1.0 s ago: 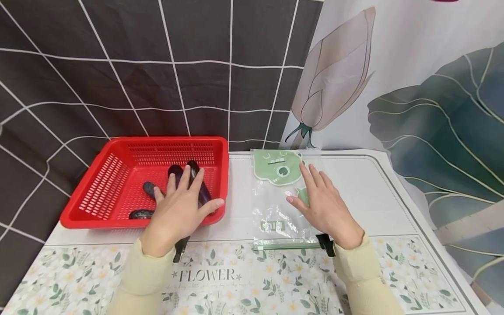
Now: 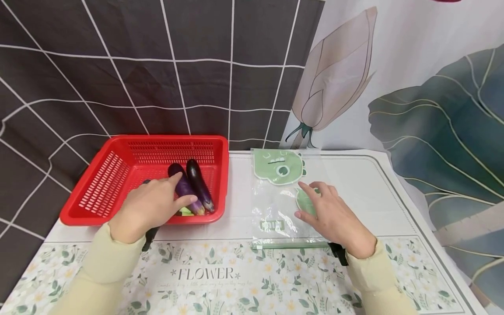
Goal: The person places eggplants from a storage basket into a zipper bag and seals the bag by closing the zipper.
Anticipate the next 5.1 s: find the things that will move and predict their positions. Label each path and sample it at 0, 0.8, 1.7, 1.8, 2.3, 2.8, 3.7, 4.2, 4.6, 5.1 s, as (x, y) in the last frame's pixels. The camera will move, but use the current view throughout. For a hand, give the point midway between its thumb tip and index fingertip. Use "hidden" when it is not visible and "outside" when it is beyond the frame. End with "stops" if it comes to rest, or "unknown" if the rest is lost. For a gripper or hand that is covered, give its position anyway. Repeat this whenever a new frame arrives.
left hand: (191, 189) (175, 194) (156, 198) (155, 199) (152, 203) (151, 209) (153, 212) (150, 214) (148, 213) (144, 207)
right hand: (302, 198) (297, 221) (299, 249) (299, 250) (299, 258) (298, 260) (299, 257) (299, 251) (300, 249) (299, 244)

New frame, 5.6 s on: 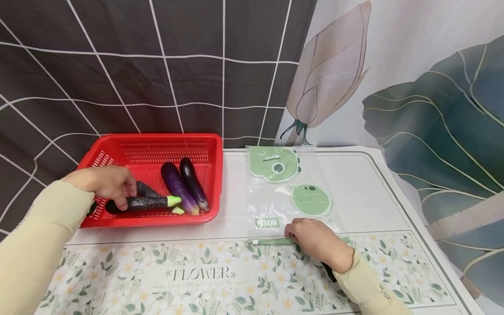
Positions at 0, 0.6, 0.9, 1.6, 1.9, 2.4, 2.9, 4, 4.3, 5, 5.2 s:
dark eggplant with green stem: (143, 204) (147, 191) (151, 187) (169, 180) (176, 180) (188, 181) (205, 191) (236, 216) (240, 217) (246, 216) (248, 216)
left hand: (130, 203) (135, 194) (140, 191) (155, 182) (160, 182) (171, 185) (189, 194) (227, 214) (232, 216) (243, 215) (243, 213)
right hand: (294, 240) (294, 236) (295, 232) (295, 229) (297, 228) (296, 224) (296, 225) (294, 228) (293, 228) (293, 220) (293, 218)

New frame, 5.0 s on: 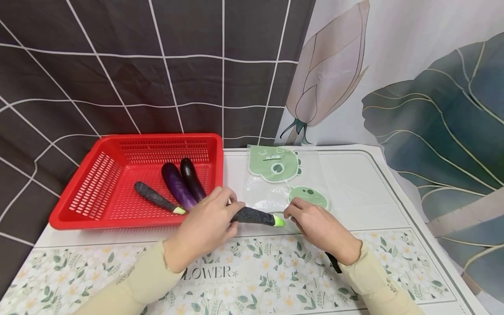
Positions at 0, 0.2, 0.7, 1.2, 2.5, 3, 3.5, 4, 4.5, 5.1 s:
dark eggplant with green stem: (247, 215) (249, 215) (250, 214) (254, 215) (262, 216) (266, 216) (269, 217) (273, 216) (278, 214) (281, 213)
left hand: (244, 214) (244, 212) (245, 213) (255, 216) (267, 219) (270, 220) (271, 219) (274, 220) (278, 219) (279, 220)
right hand: (294, 218) (294, 217) (290, 213) (290, 211) (289, 208) (288, 207) stops

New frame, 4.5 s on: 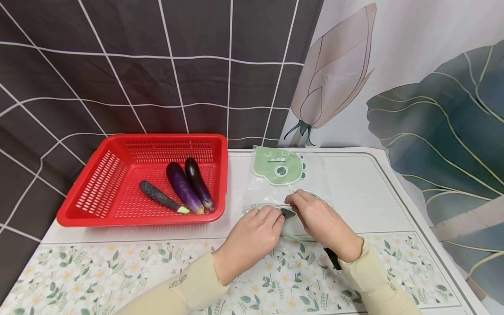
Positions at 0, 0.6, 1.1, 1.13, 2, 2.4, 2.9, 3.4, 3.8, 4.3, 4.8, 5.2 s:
left hand: (282, 220) (283, 221) (281, 223) (281, 223) (282, 220) (286, 222) (288, 230) (282, 234) (277, 234) (261, 218) (232, 200) (221, 199)

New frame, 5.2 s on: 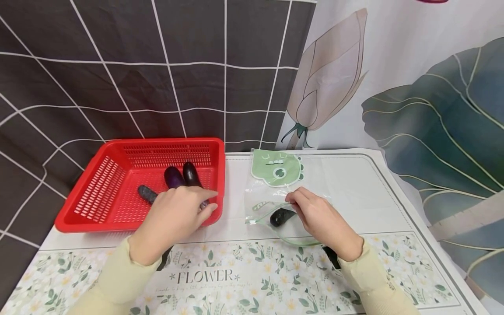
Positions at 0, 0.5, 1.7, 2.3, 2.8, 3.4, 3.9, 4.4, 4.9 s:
left hand: (219, 202) (206, 196) (186, 189) (174, 188) (164, 188) (151, 190) (152, 194) stops

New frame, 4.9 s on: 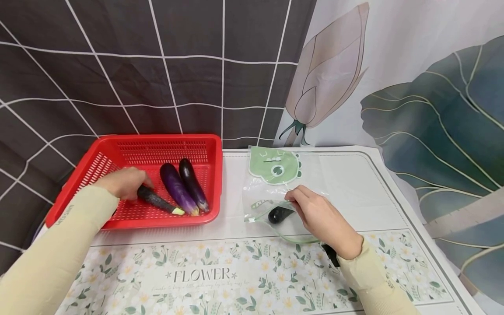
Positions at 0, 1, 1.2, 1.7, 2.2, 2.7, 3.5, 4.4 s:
dark eggplant with green stem: (156, 199) (154, 200) (154, 198) (152, 196) (150, 193) (148, 189) (150, 187) (158, 188)
left hand: (145, 196) (143, 196) (144, 195) (142, 194) (139, 191) (139, 189) (136, 189) (142, 192)

